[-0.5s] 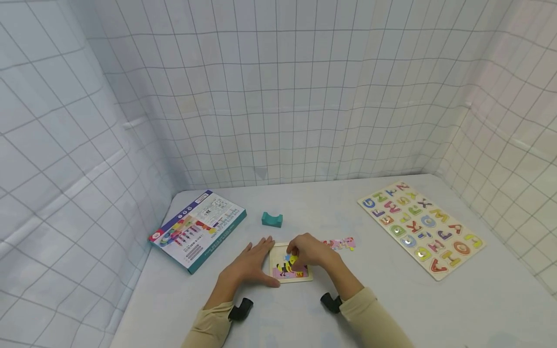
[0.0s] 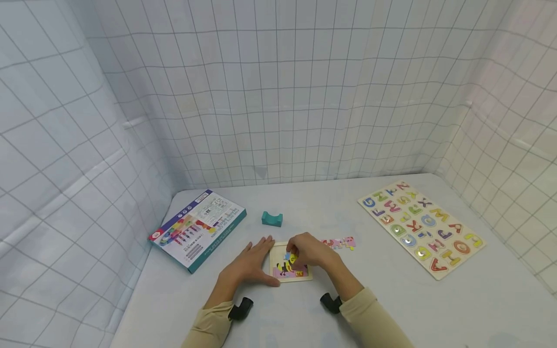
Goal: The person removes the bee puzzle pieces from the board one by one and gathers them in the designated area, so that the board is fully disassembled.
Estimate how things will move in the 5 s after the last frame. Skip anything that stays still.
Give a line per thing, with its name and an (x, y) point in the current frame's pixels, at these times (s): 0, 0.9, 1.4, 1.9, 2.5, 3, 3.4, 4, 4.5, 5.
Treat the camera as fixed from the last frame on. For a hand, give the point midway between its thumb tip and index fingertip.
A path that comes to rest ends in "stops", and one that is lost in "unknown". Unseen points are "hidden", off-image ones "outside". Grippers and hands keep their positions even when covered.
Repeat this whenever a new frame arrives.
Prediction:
bee wing and body puzzle piece: (289, 260) (289, 260) (289, 260) (293, 259) (308, 257) (320, 257) (331, 255) (339, 256) stops
right hand: (281, 261) (281, 260) (281, 260) (284, 259) (299, 257) (312, 257) (325, 255) (333, 256) stops

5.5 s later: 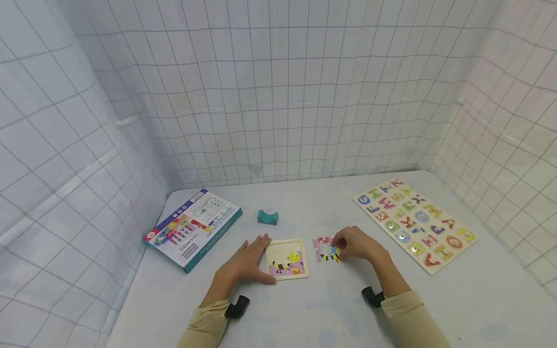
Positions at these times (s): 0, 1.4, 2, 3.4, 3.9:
right hand: (326, 253) (287, 258) stops

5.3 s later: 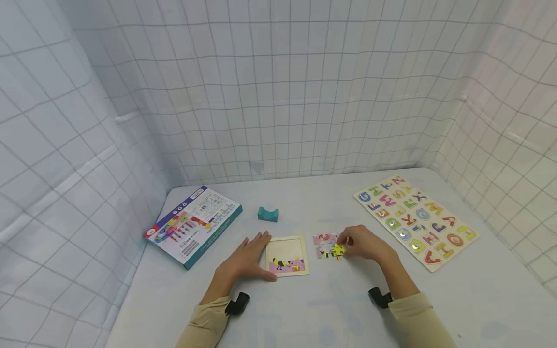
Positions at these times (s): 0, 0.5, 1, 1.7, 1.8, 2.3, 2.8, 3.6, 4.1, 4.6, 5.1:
right hand: (332, 249) (341, 249) (340, 250) (339, 251) (339, 250) (318, 248) (288, 255) (268, 266) stops

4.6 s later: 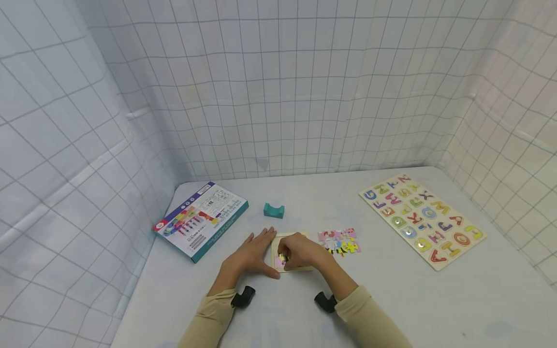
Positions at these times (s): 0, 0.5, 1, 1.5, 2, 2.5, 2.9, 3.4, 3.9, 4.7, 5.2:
pink bee tail corner puzzle piece: (280, 261) (281, 261) (282, 260) (282, 261) (288, 261) (307, 260) (320, 260) (330, 261) (331, 261) (331, 261) hidden
right hand: (274, 262) (273, 263) (274, 263) (274, 264) (281, 263) (299, 262) (313, 261) (322, 264) (321, 264) (320, 264) (308, 261)

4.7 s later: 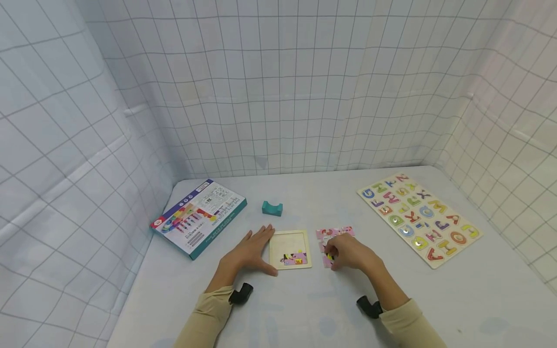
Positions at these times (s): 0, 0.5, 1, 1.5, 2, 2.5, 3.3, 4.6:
pink bee legs edge puzzle piece: (289, 260) (289, 260) (289, 260) (288, 260) (288, 260) (289, 259) (289, 258) (335, 257)
right hand: (318, 262) (306, 259) (284, 259) (281, 260) (281, 261) (281, 261) (281, 259) (327, 259)

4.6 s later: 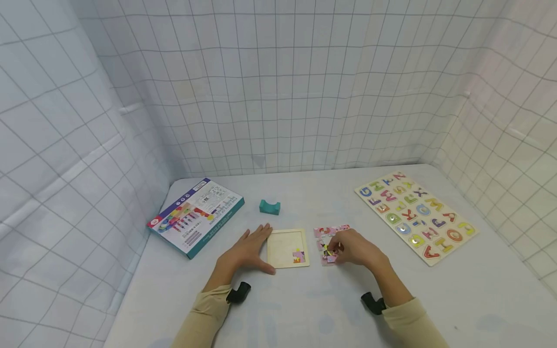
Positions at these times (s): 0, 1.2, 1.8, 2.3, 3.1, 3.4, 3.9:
right hand: (324, 257) (332, 261) (319, 257) (298, 255) (290, 259) stops

